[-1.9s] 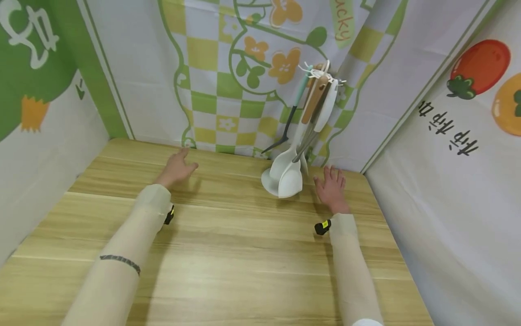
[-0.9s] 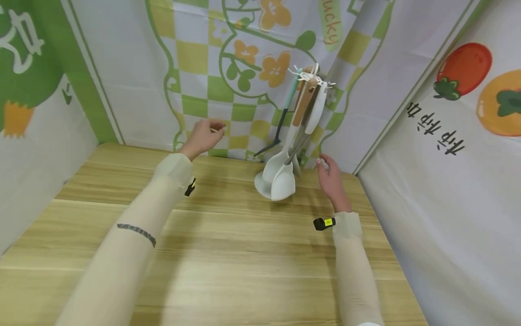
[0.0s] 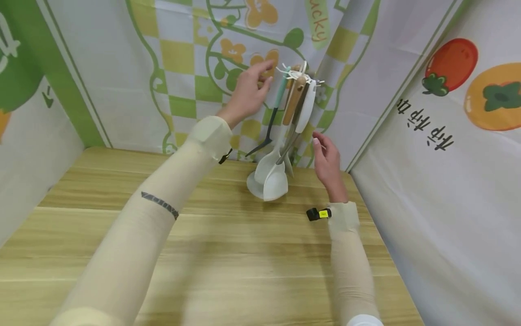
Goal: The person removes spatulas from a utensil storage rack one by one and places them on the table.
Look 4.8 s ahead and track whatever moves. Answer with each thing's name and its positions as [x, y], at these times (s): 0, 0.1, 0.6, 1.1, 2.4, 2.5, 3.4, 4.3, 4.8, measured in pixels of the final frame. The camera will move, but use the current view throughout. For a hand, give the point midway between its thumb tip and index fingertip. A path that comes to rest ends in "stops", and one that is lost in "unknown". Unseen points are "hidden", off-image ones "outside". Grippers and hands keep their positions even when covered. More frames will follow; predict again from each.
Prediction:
white spatula with steel shaft: [291, 143] [291, 143] [291, 143] [291, 143] [303, 137] [303, 136] [311, 133] [318, 141] [315, 146]
left hand: [266, 74] [267, 74] [271, 76] [275, 74] [280, 80] stops
right hand: [307, 137] [306, 137] [305, 133] [304, 121] [304, 115] [304, 115] [312, 110] [316, 121] [313, 126]

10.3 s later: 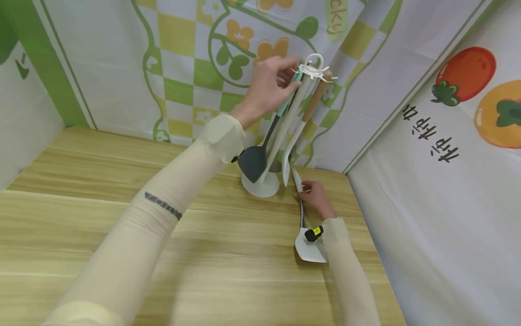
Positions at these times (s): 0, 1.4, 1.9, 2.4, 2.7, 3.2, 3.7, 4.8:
right hand: [291, 187] [300, 170] [302, 155] [308, 134] [308, 127] [302, 121] [298, 116] [303, 113]

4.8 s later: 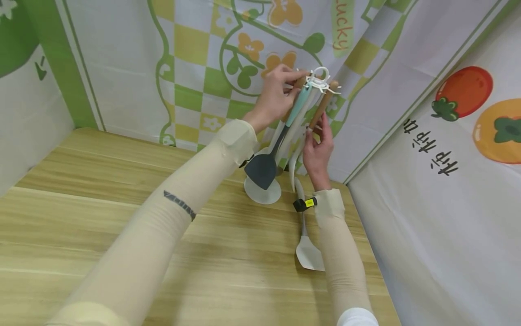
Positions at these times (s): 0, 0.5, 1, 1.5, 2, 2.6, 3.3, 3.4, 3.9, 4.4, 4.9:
white spatula with wooden handle: [309, 130] [311, 131] [315, 133] [317, 134] [321, 136] [321, 138] [325, 142] [326, 143] [328, 147] [329, 150] [330, 154]
right hand: [308, 122] [311, 122] [314, 122] [317, 124] [321, 125] [322, 128] [325, 132] [326, 133] [327, 137] [327, 140] [328, 144]

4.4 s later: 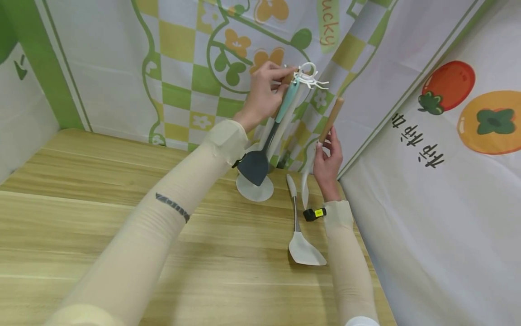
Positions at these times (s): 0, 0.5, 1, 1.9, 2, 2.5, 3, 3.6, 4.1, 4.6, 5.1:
white spatula with wooden handle: [319, 146] [320, 150] [321, 154] [325, 158] [325, 158] [329, 161] [330, 163] [331, 167] [332, 171] [333, 173] [336, 175]
right hand: [317, 136] [318, 140] [318, 143] [322, 148] [323, 148] [326, 150] [327, 153] [327, 158] [328, 161] [329, 164] [331, 166]

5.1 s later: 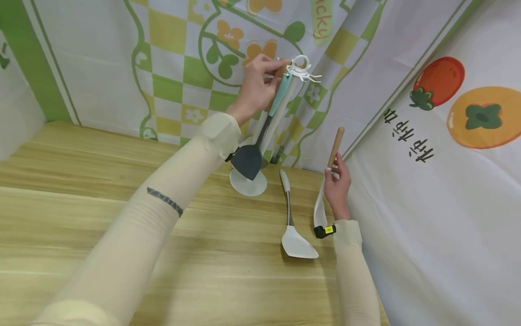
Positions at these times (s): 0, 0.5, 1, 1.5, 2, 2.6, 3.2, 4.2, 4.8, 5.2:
white spatula with wooden handle: [329, 170] [331, 174] [332, 176] [333, 180] [334, 183] [333, 186] [332, 190] [329, 197] [326, 201] [323, 205]
right hand: [324, 161] [326, 164] [327, 165] [328, 168] [328, 172] [326, 176] [325, 179] [321, 186] [316, 191] [314, 196]

